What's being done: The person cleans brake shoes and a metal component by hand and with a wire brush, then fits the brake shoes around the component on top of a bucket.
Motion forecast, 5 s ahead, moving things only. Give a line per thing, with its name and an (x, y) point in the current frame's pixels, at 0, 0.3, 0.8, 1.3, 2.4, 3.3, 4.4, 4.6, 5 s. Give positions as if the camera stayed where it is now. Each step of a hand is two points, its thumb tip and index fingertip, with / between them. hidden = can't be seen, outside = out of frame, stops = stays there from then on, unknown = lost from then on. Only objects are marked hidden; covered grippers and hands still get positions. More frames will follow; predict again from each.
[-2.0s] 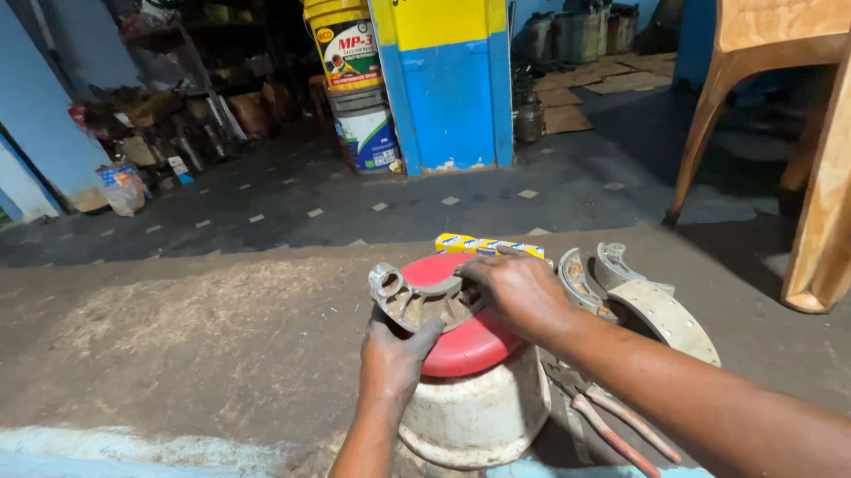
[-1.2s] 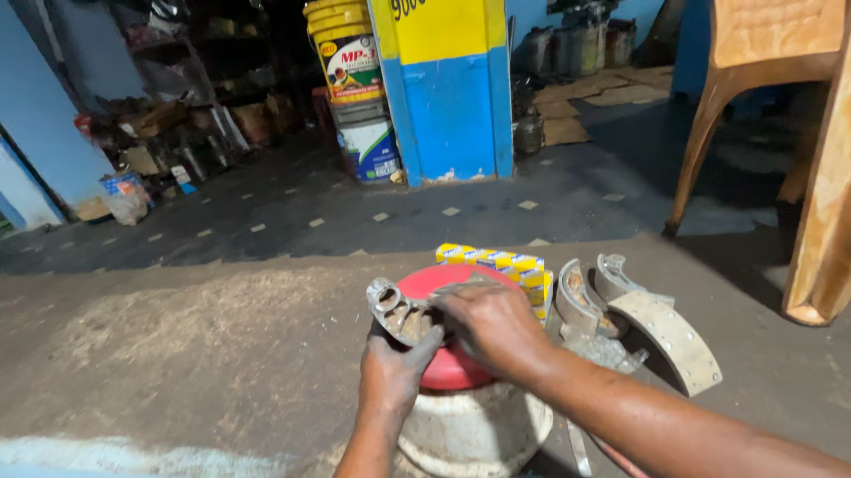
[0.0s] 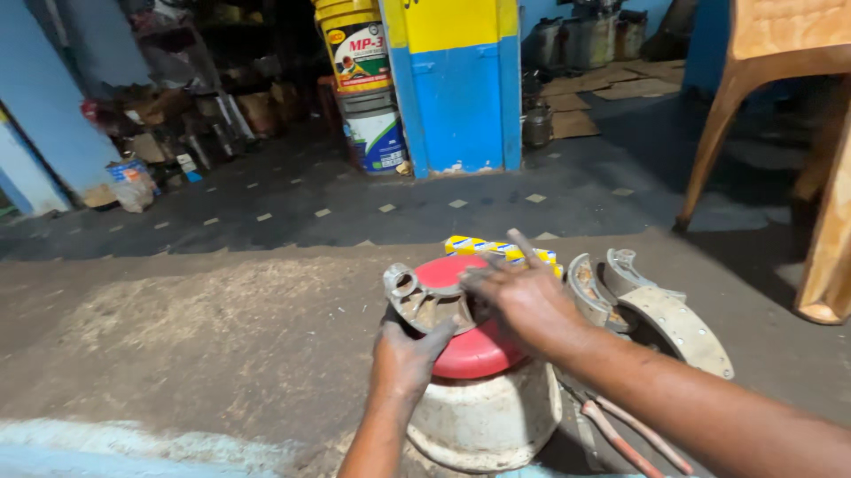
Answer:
right hand: (484, 305)/(454, 274) (460, 309)/(438, 280) (498, 295)/(477, 274) (501, 310)/(469, 277) (499, 303)/(477, 276) (496, 309)/(471, 279) (486, 311)/(467, 284) (486, 313)/(462, 290) (495, 313)/(467, 283)

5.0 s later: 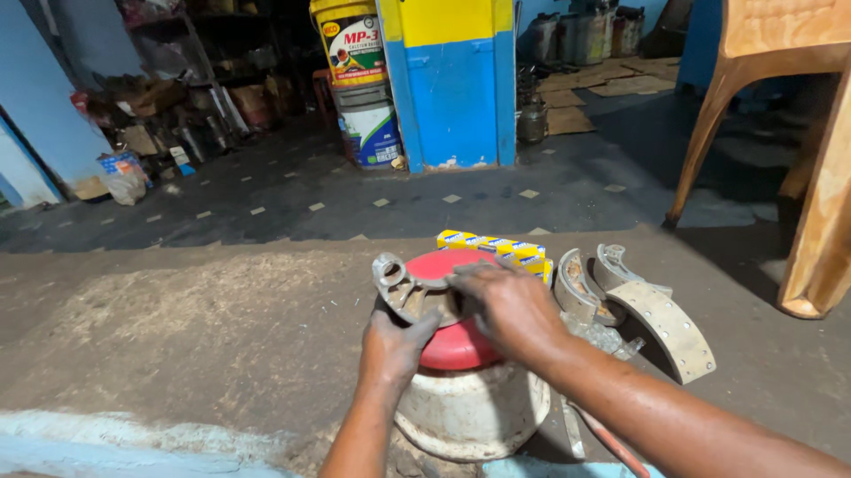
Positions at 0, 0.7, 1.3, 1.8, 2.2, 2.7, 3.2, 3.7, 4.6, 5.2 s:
curved ribbed metal brake shoe: (429, 300) (410, 300) (412, 304) (434, 299) (406, 311) (396, 300) (399, 304) (432, 298) (434, 301) (433, 306)
right hand: (482, 309)/(455, 279) (426, 297)/(414, 272) (449, 311)/(428, 283) (476, 303)/(458, 272) (445, 316)/(424, 288) (415, 300)/(400, 270) (428, 317)/(415, 283) (504, 304)/(484, 273) stops

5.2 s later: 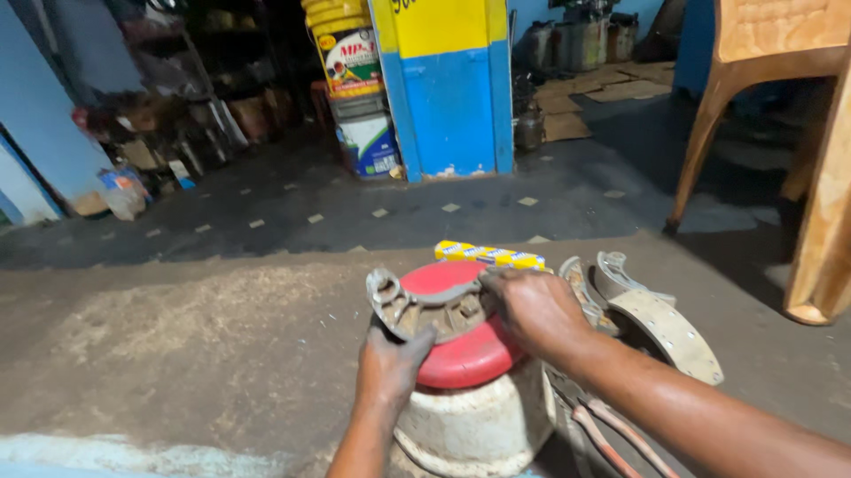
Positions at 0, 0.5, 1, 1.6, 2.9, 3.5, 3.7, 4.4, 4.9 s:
right hand: (505, 305)/(483, 274) (481, 305)/(462, 279) (495, 300)/(474, 273) (486, 300)/(465, 279) (478, 303)/(462, 280) (475, 306)/(458, 284) (484, 298)/(469, 275) stops

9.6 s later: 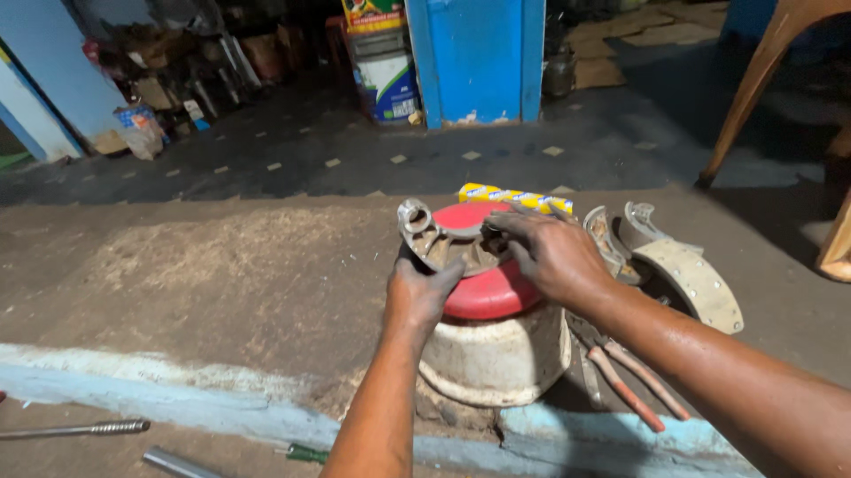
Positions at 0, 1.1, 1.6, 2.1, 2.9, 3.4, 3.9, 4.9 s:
curved ribbed metal brake shoe: (455, 250) (455, 250) (451, 251) (439, 249) (450, 246) (459, 254) (439, 246) (438, 251)
right hand: (517, 239)/(499, 214) (505, 239)/(491, 218) (496, 254)/(476, 229) (481, 256)/(460, 227) (481, 244)/(469, 215) (491, 252)/(479, 231) (471, 253)/(455, 233) (461, 257)/(445, 234)

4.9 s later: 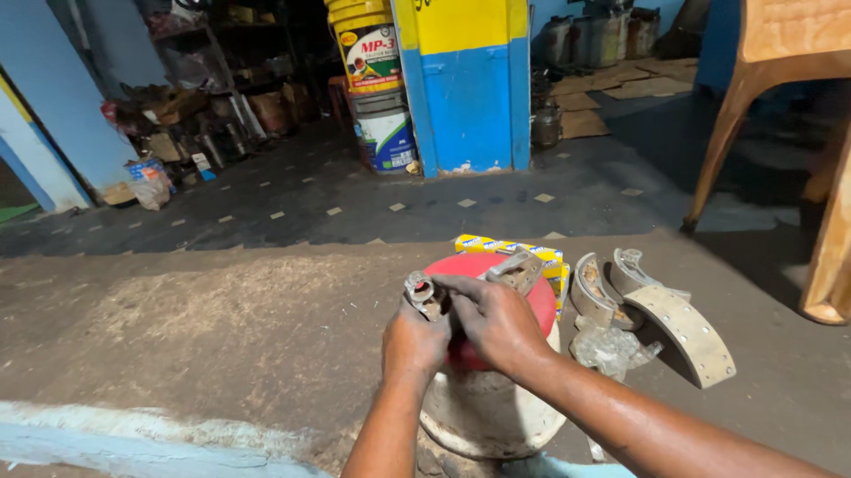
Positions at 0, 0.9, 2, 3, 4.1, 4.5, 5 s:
curved ribbed metal brake shoe: (437, 301) (451, 295) (454, 300) (441, 305) (456, 302) (442, 301) (444, 305)
left hand: (457, 305)/(428, 292) (469, 305)/(431, 287) (467, 308)/(426, 290) (466, 317)/(435, 297) (468, 310)/(434, 290) (448, 312)/(430, 302) (461, 321)/(435, 308)
right hand: (461, 307)/(444, 284) (481, 302)/(465, 279) (495, 309)/(476, 279) (472, 317)/(456, 288) (501, 296)/(475, 273) (449, 297)/(424, 268) (459, 300)/(418, 273)

